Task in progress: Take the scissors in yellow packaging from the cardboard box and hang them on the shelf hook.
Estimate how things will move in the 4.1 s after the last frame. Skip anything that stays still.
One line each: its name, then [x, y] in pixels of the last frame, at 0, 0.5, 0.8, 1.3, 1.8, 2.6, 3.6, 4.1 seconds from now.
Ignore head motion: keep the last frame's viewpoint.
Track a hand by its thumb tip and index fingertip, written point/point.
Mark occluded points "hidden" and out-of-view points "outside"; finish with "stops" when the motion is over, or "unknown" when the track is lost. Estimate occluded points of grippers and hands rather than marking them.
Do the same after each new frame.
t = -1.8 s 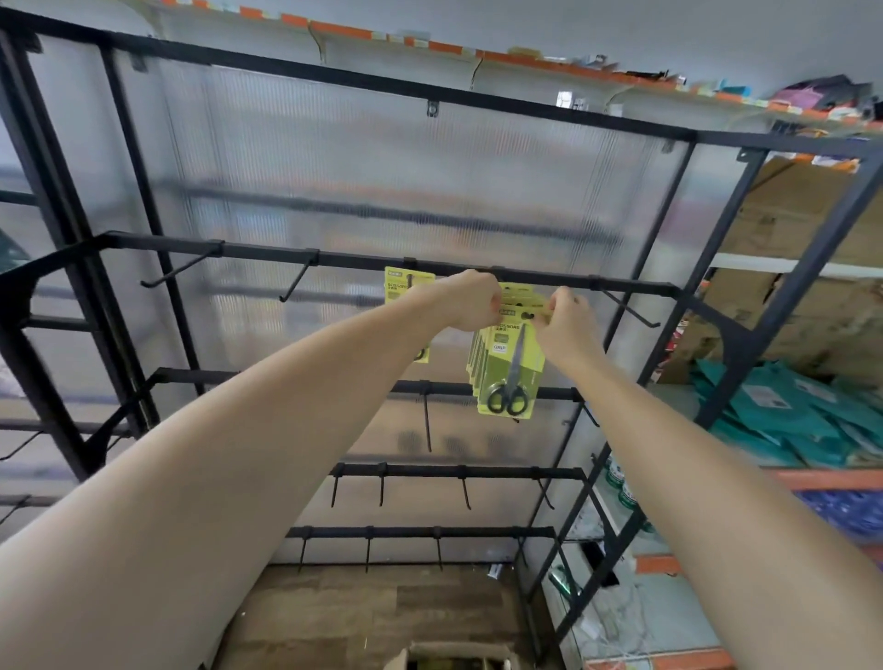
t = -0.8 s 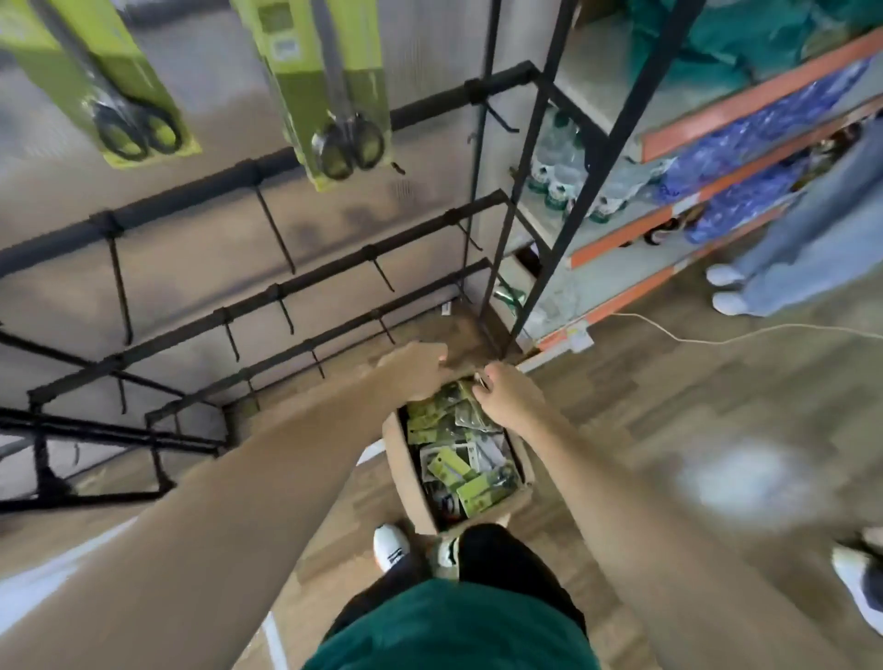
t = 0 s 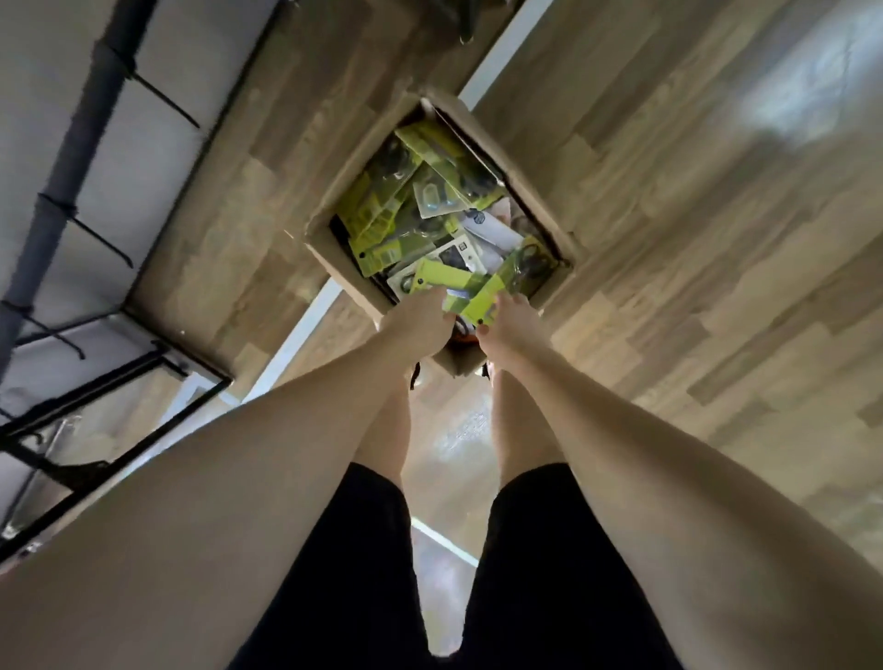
scissors in yellow packaging: [448, 283] [450, 284] [445, 287] [454, 303] [384, 325] outside hidden hidden
scissors in yellow packaging: [508, 283] [521, 272] [523, 275] [529, 276] [433, 299] outside hidden hidden
left hand: [450, 309]/[442, 296] [432, 291]/[420, 268] [424, 286]/[412, 266] [426, 299]/[423, 296] [358, 357]/[351, 359] unknown
right hand: [481, 324]/[494, 302] [471, 319]/[489, 274] [473, 316]/[486, 279] [499, 314]/[488, 309] [450, 327]/[444, 335] unknown

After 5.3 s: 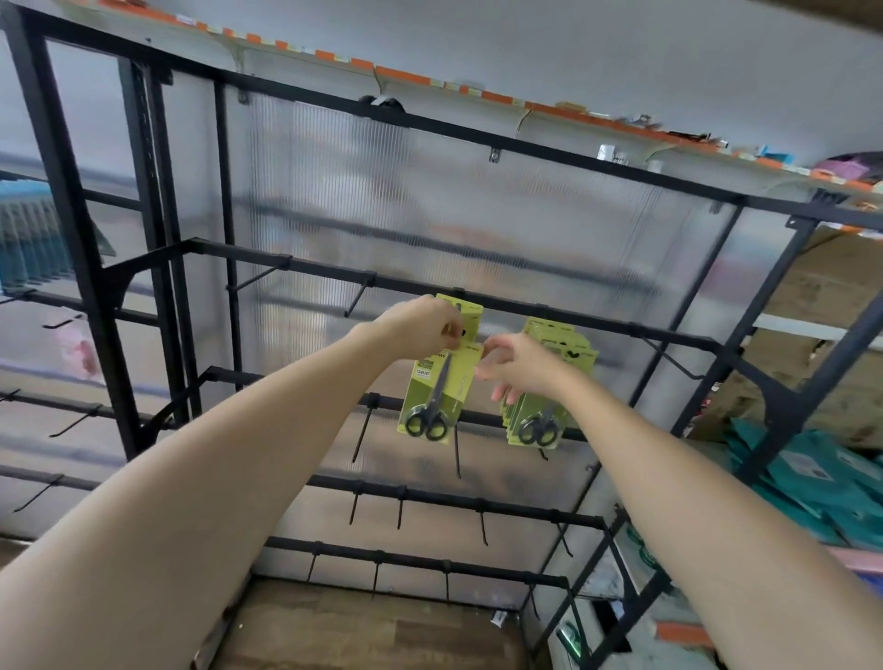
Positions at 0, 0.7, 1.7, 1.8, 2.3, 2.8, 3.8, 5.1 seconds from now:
scissors in yellow packaging: [439, 387] [457, 381] [451, 364] stops
left hand: [456, 340]/[453, 342] [433, 315]/[415, 322] [428, 622]/[426, 613] [443, 659]/[437, 653] outside outside outside outside
right hand: [476, 372]/[478, 346] [482, 336]/[484, 332] [463, 655]/[476, 625] outside/[484, 665] outside outside outside outside

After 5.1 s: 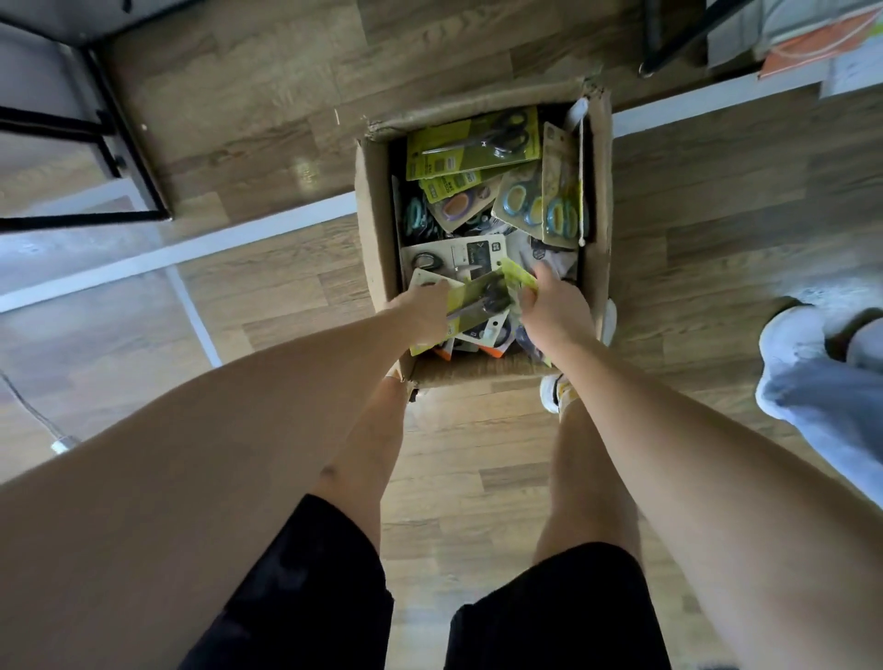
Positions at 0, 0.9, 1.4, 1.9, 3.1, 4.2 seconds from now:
scissors in yellow packaging: [462, 304] [324, 524] hidden hidden hidden hidden
scissors in yellow packaging: [520, 280] [432, 388] hidden hidden hidden hidden
left hand: [429, 320]/[443, 286] [237, 590]/[234, 546] unknown
right hand: [530, 280]/[532, 272] [394, 557]/[372, 409] unknown

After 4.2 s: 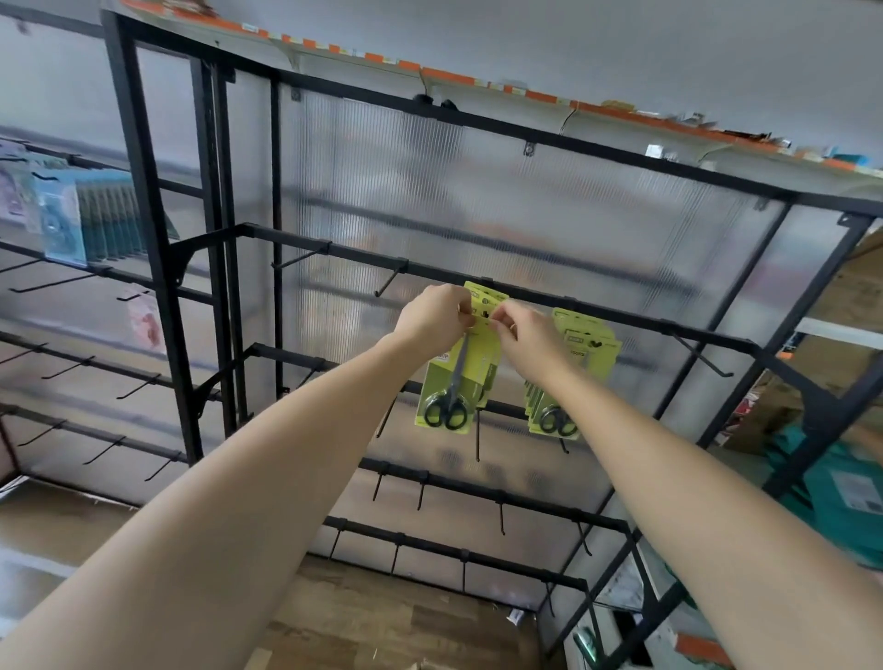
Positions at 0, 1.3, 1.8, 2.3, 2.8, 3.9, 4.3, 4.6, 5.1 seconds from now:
scissors in yellow packaging: [457, 373] [478, 369] [475, 359] stops
left hand: [468, 314]/[464, 316] [471, 312]/[471, 299] [465, 351]/[464, 342] [439, 538]/[438, 528] outside outside outside outside outside
right hand: [493, 321]/[491, 321] [510, 312]/[510, 322] [503, 352]/[511, 356] [459, 583]/[467, 568] outside outside outside outside outside

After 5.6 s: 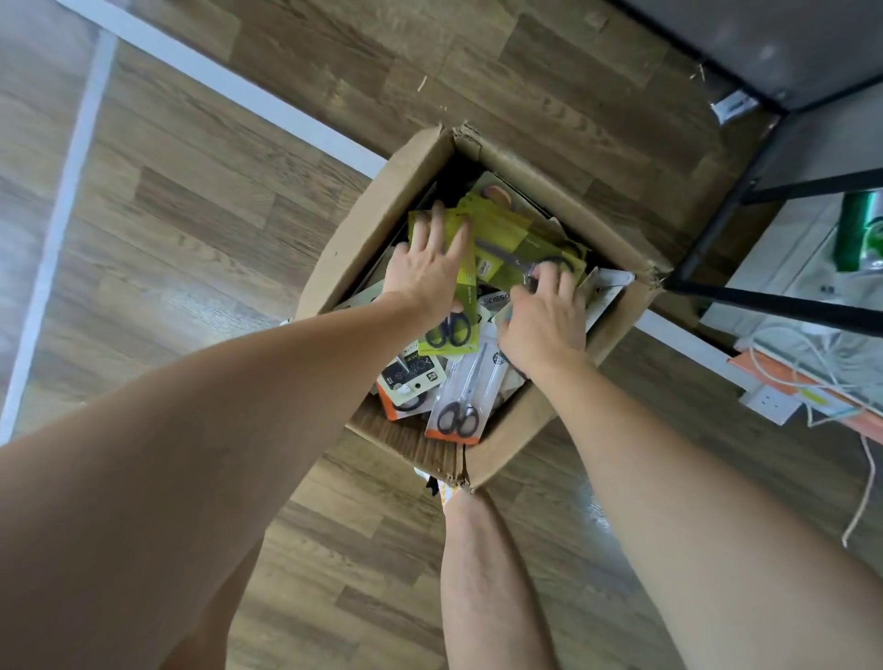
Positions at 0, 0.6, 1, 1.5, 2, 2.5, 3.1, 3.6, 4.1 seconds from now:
scissors in yellow packaging: [444, 283] [439, 361] [406, 361] [411, 388] [381, 397] hidden hidden hidden hidden
scissors in yellow packaging: [517, 251] [475, 322] [445, 352] [449, 399] [410, 428] hidden hidden hidden hidden
left hand: [455, 305]/[461, 215] [426, 343]/[434, 273] [396, 348]/[394, 321] [359, 361]/[384, 356] [320, 401]/[359, 367] unknown
right hand: [509, 317]/[518, 299] [476, 359]/[521, 311] [465, 344]/[478, 344] [456, 367]/[466, 366] [437, 406]/[439, 386] unknown

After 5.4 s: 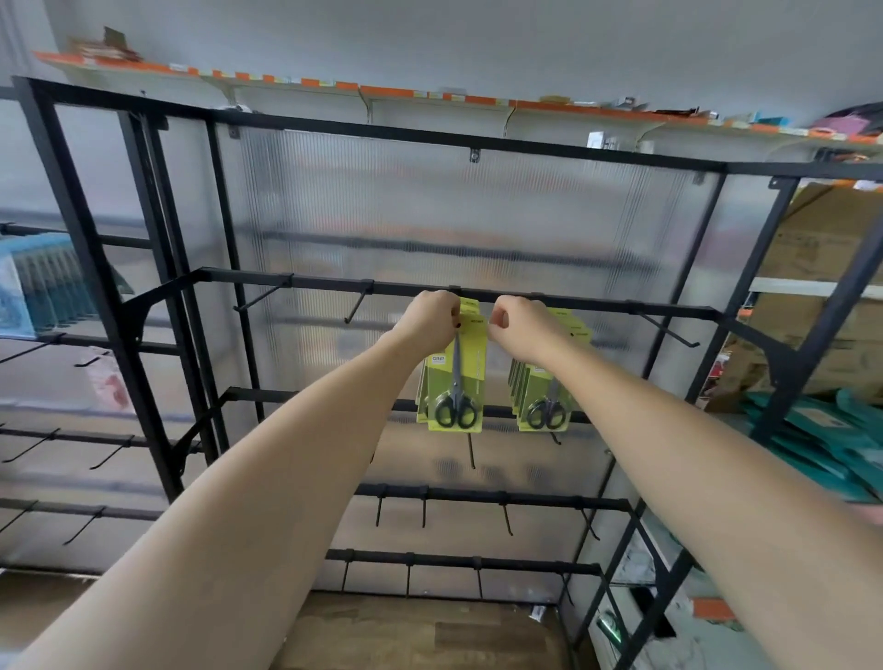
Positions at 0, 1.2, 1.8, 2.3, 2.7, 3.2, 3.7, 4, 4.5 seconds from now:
left hand: [440, 317]/[451, 325] [406, 499]/[400, 493] outside outside outside outside outside outside outside
right hand: [491, 323]/[492, 325] [446, 520]/[453, 514] outside outside outside outside outside outside outside

